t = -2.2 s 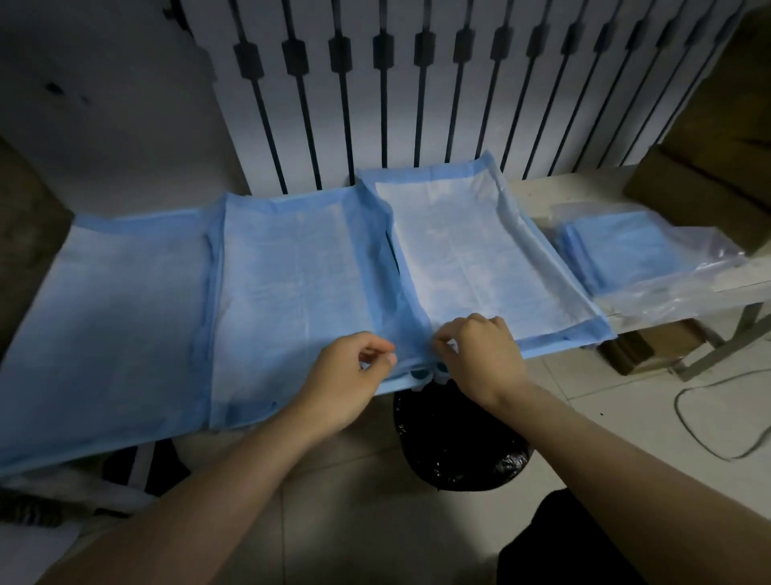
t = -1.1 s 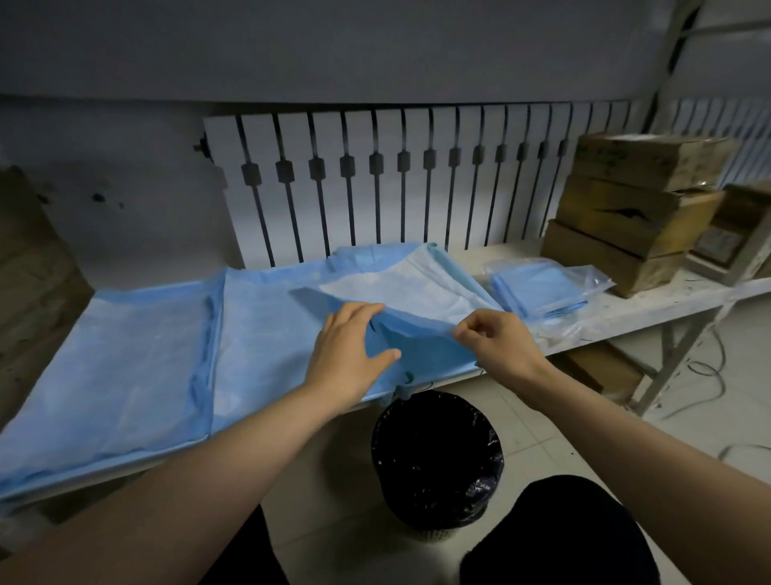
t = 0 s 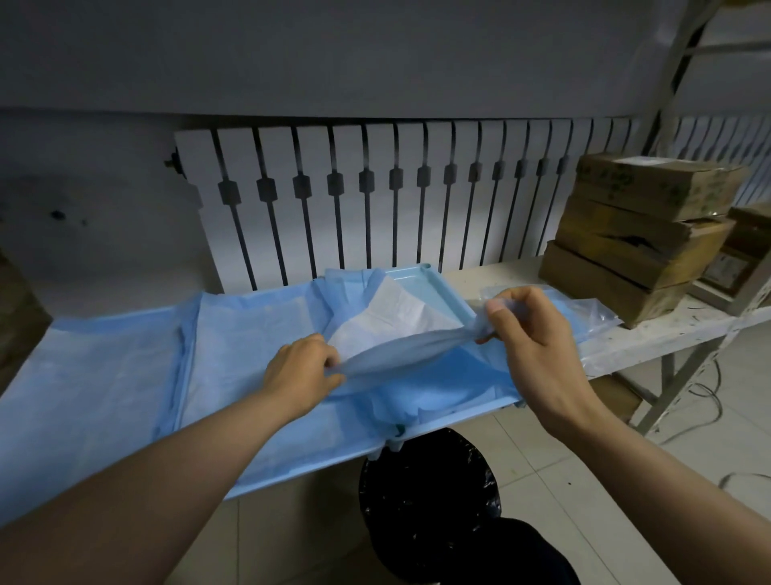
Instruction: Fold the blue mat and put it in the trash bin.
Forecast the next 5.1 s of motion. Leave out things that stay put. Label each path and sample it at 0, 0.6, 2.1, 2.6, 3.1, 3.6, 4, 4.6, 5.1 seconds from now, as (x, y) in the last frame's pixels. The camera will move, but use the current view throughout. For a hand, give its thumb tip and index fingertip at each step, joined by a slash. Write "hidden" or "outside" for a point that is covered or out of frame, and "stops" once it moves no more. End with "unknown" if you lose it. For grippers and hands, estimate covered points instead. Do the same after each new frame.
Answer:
blue mat with white absorbent center: (400, 338) (378, 346) (315, 196) (296, 200) (311, 395) (323, 397) (333, 398) (337, 395) (334, 378)
left hand: (343, 373)/(336, 371) (330, 357)/(303, 328) (95, 20)/(102, 10) (57, 137)/(74, 142) (147, 404)/(135, 427) (144, 365)/(148, 379) (191, 347)/(189, 372) (242, 350)/(226, 356) (217, 319)/(209, 320)
right hand: (487, 301)/(486, 309) (503, 290)/(491, 279) (403, 43)/(391, 40) (435, 161)/(428, 162) (445, 361)/(449, 378) (468, 309)/(472, 337) (440, 309)/(445, 324) (426, 331)/(422, 334) (427, 300)/(434, 292)

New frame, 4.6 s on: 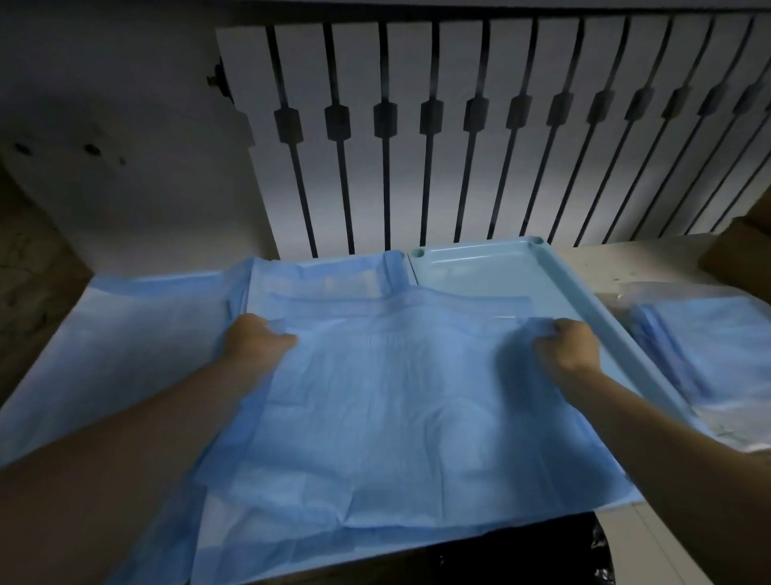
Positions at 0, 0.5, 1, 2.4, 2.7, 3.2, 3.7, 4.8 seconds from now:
blue mat with white absorbent center: (412, 413) (408, 386) (407, 399) (399, 400) (403, 402) (404, 403) (412, 404) (404, 399)
left hand: (297, 340)/(277, 347) (267, 297)/(259, 297) (270, 326)/(283, 292) (488, 450)/(464, 387) (490, 450)/(464, 387) (490, 451)/(464, 387) (492, 453)/(464, 389) (320, 542)/(344, 482)
right hand: (543, 340)/(535, 344) (549, 297)/(559, 285) (541, 322)/(546, 298) (595, 461)/(592, 428) (584, 445)/(593, 448) (602, 462)/(586, 427) (644, 456)/(617, 407) (428, 528)/(423, 493)

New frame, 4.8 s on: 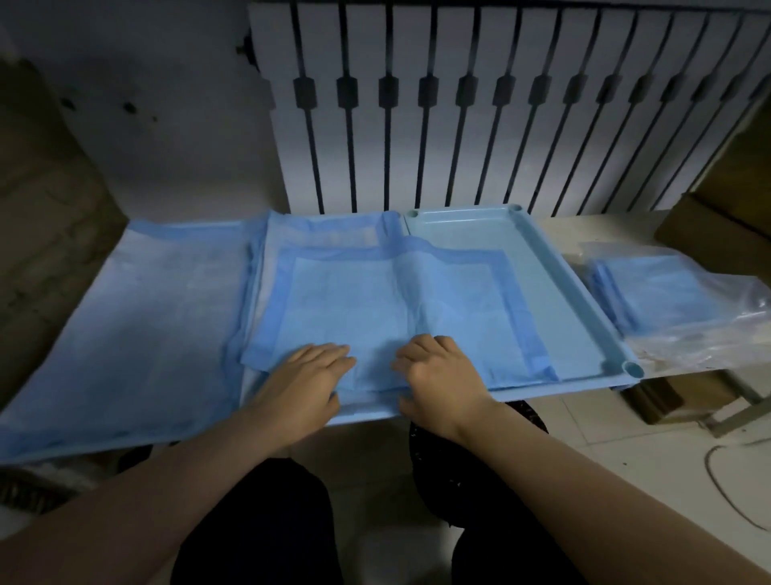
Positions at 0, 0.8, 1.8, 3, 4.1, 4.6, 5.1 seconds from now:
blue mat with white absorbent center: (395, 316) (393, 315) (410, 312) (427, 325) (430, 310) (431, 316) (424, 320)
left hand: (328, 415)/(346, 379) (305, 343)/(323, 332) (298, 331)/(307, 324) (320, 327)/(311, 324) (307, 291)/(295, 289) (321, 303)/(331, 259) (491, 279)/(485, 250)
right hand: (410, 405)/(407, 384) (351, 390)/(364, 342) (468, 399)/(451, 367) (560, 332)/(568, 341) (565, 297)/(567, 305) (559, 299)/(576, 285) (551, 287)/(560, 268)

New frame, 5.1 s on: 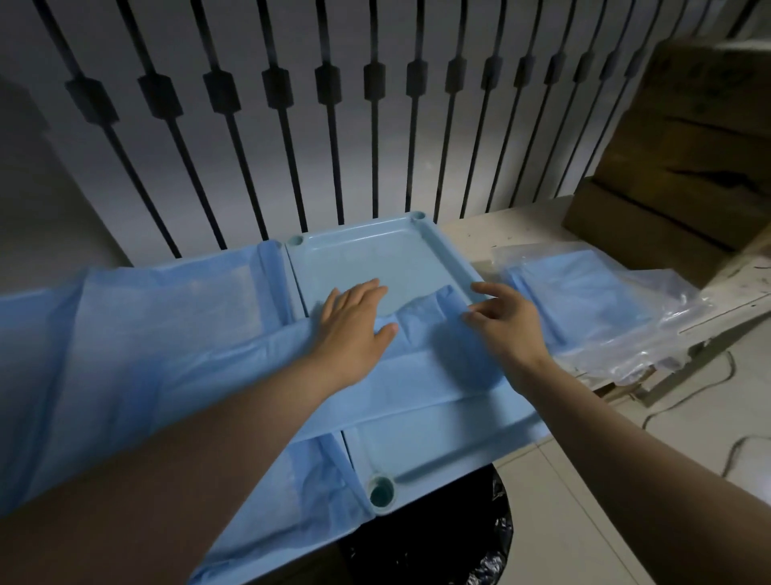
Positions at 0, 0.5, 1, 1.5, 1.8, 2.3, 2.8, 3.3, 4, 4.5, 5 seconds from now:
blue mat with white absorbent center: (319, 384) (346, 385) (352, 383) (347, 383) (341, 379) (321, 382) (314, 383) (310, 384) (334, 378) (318, 388) (355, 377)
left hand: (393, 317)/(382, 279) (440, 310)/(438, 308) (450, 315)/(443, 315) (455, 320)/(445, 321) (432, 308)/(415, 260) (374, 368)/(364, 320) (300, 409)/(287, 350) (206, 380)/(176, 344) (310, 389)/(285, 339) (360, 391)/(334, 336) (405, 380)/(384, 327)
right hand: (465, 313)/(472, 288) (472, 300)/(474, 292) (477, 300)/(481, 310) (485, 309)/(496, 310) (501, 295)/(503, 299) (387, 350)/(405, 314) (292, 363)/(301, 315) (303, 366)/(319, 319) (437, 338)/(454, 309) (456, 382)/(503, 368) (504, 345)/(515, 337)

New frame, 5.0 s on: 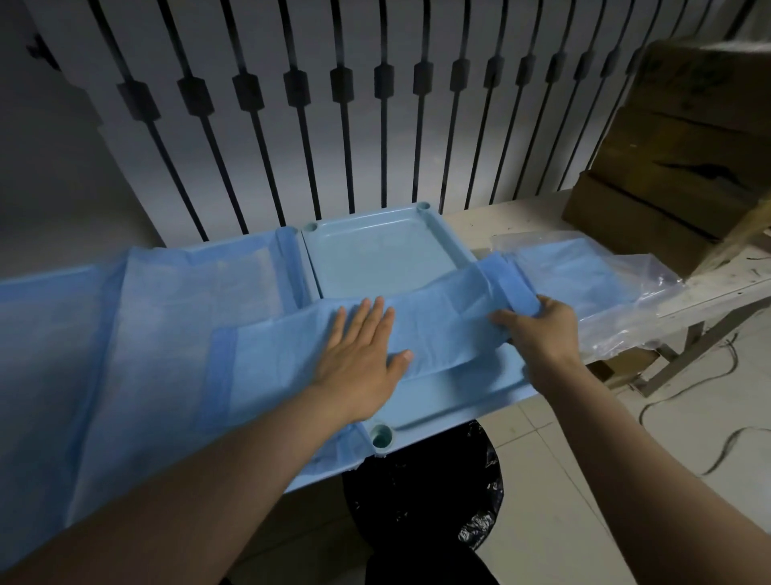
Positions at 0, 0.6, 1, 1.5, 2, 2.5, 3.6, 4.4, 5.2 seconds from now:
blue mat with white absorbent center: (361, 344) (335, 359) (329, 359) (331, 358) (352, 354) (391, 346) (360, 359) (383, 350) (424, 339)
left hand: (405, 346)/(388, 301) (385, 349)/(372, 308) (413, 363)/(407, 317) (411, 371)/(395, 323) (423, 356)/(402, 307) (464, 362)/(440, 312) (395, 350)/(379, 311) (399, 354)/(382, 312) (403, 295)/(415, 324)
right hand: (494, 319)/(504, 311) (425, 381)/(418, 369) (428, 330)/(414, 308) (426, 340)/(442, 300) (461, 333)/(496, 342) (499, 324)/(514, 332) (394, 342)/(389, 311) (442, 349)/(474, 353) (444, 348)/(454, 338)

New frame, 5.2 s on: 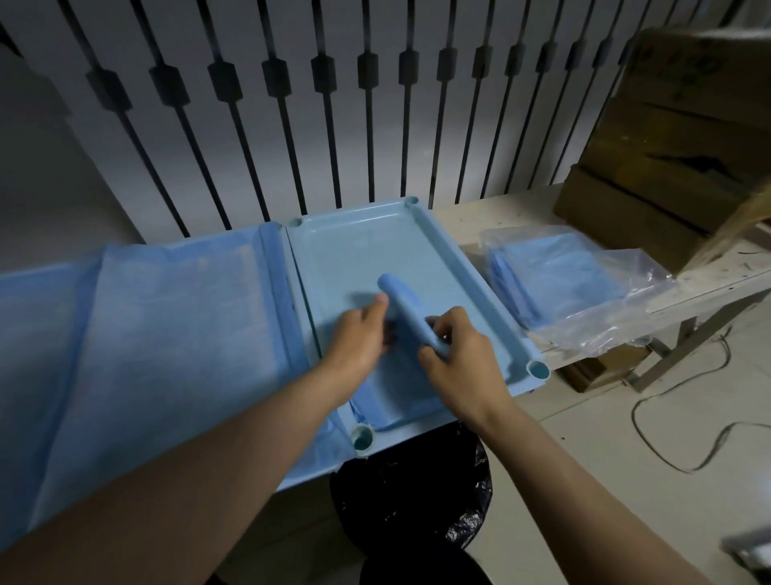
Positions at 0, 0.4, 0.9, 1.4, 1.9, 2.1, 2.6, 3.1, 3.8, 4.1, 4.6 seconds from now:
blue mat with white absorbent center: (407, 338) (400, 360) (413, 355) (400, 361) (393, 363) (394, 363) (404, 357) (396, 369) (401, 553) (360, 554) (360, 554)
left hand: (386, 293)/(399, 321) (366, 347)/(345, 311) (391, 344)/(364, 291) (373, 343)/(375, 307) (394, 397)/(370, 325) (394, 405)/(371, 324) (395, 408)/(373, 319) (376, 364)/(386, 361) (302, 549)/(306, 547) (224, 540)/(225, 548) (165, 525)/(164, 497)
right hand: (427, 347)/(438, 336) (437, 339)/(441, 347) (434, 341)/(465, 360) (389, 349)/(389, 312) (385, 380)/(397, 311) (396, 354)/(422, 306) (405, 333)/(428, 344) (417, 362)/(405, 350) outside/(418, 576) (374, 541)/(389, 534) (330, 444)/(345, 439)

